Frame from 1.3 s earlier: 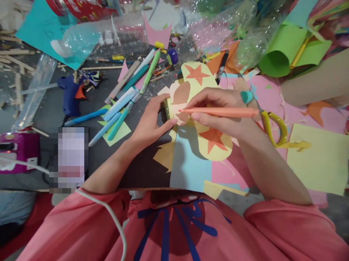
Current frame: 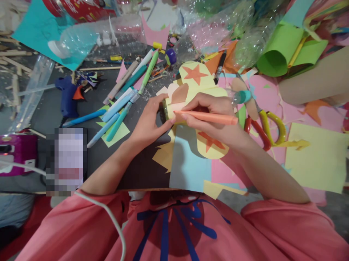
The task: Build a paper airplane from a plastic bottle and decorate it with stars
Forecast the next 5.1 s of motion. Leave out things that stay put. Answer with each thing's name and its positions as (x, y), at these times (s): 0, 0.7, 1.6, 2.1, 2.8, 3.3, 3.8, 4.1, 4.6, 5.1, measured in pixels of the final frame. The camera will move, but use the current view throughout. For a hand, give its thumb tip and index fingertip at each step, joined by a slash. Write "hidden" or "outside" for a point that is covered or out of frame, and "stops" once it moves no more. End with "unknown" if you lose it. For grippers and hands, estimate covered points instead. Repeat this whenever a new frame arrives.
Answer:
yellow paper-covered bottle airplane with stars: (197, 106) (198, 105) (198, 104) (196, 100) stops
orange marker: (207, 117) (213, 113) (222, 111) (220, 113) (214, 119) (210, 125) (204, 130) (202, 131) (224, 122) (207, 113)
right hand: (178, 116)/(187, 122) (181, 113)/(197, 120) (190, 110)/(206, 117) (190, 107)/(204, 117) (190, 111)/(200, 119) (189, 115)/(197, 125) (185, 117)/(187, 127) (185, 120)/(186, 129) (191, 112)/(199, 122) (184, 107)/(186, 112)

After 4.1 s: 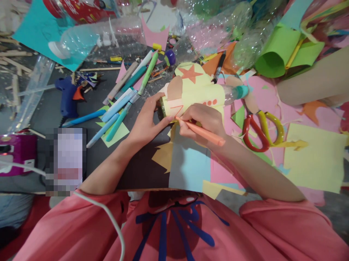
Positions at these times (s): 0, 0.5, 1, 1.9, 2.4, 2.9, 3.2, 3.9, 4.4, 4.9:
orange marker: (201, 131) (223, 123) (206, 114) (204, 122) (211, 111) (212, 116) (212, 118) (204, 118) (210, 118) (229, 105)
right hand: (184, 121)/(185, 129) (190, 112)/(198, 122) (184, 107)/(185, 113) (179, 117)/(187, 126) (185, 106)/(191, 114) (183, 113)/(197, 120) (178, 116)/(197, 123) (180, 115)/(183, 122) (181, 117)/(193, 124) (191, 106)/(203, 114)

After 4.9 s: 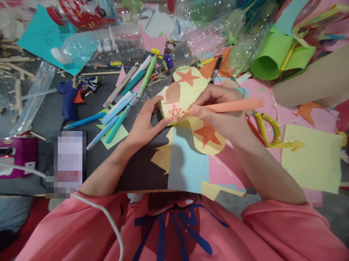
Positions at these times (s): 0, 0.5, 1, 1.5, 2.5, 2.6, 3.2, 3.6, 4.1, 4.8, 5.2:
orange marker: (224, 107) (211, 112) (208, 113) (210, 113) (204, 116) (203, 116) (203, 117) (203, 116) (207, 115) (211, 115) (217, 112)
right hand: (188, 109)/(199, 116) (181, 110)/(189, 116) (178, 114)/(188, 120) (181, 114)/(189, 119) (175, 115)/(180, 120) (176, 116)/(181, 121) (175, 117)/(183, 123) (175, 115)/(183, 122) (176, 114)/(185, 121) (182, 115)/(191, 121) (184, 111)/(196, 119)

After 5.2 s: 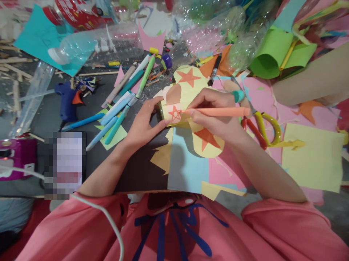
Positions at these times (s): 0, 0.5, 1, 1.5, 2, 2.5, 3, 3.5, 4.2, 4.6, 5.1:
orange marker: (216, 112) (216, 111) (216, 112) (220, 115) (207, 122) (205, 122) (204, 125) (205, 124) (204, 124) (214, 115) (209, 118)
right hand: (183, 112)/(195, 119) (181, 109)/(198, 118) (183, 111)/(195, 119) (184, 110)/(195, 117) (178, 118)/(185, 127) (177, 118)/(184, 125) (177, 122)/(187, 131) (178, 119)/(186, 128) (177, 120)/(188, 128) (183, 115)/(194, 121) (177, 115)/(188, 123)

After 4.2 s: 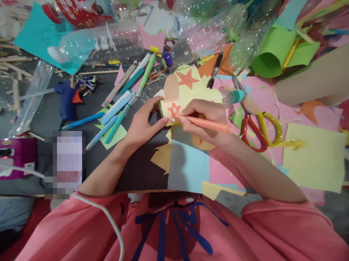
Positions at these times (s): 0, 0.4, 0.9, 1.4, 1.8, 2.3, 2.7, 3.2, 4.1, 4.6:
orange marker: (205, 123) (215, 115) (210, 117) (211, 117) (212, 117) (211, 116) (216, 113) (206, 115) (207, 114) (211, 114)
right hand: (178, 119)/(188, 128) (183, 114)/(195, 120) (177, 115)/(188, 122) (179, 114)/(189, 123) (179, 116)/(190, 124) (178, 114)/(190, 122) (182, 112)/(192, 118) (178, 114)/(184, 121) (179, 111)/(185, 118) (178, 115)/(188, 122)

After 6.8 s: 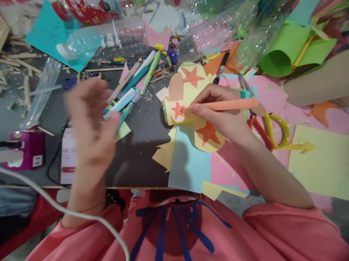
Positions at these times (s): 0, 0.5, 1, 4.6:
orange marker: (221, 105) (219, 107) (216, 111) (241, 81)
left hand: (133, 115)/(120, 82) (170, 117)/(164, 95) (170, 117)/(165, 96) (174, 112)/(175, 112)
right hand: (185, 106)/(194, 113) (187, 108)/(196, 112) (183, 111)/(193, 116) (228, 93)/(235, 84)

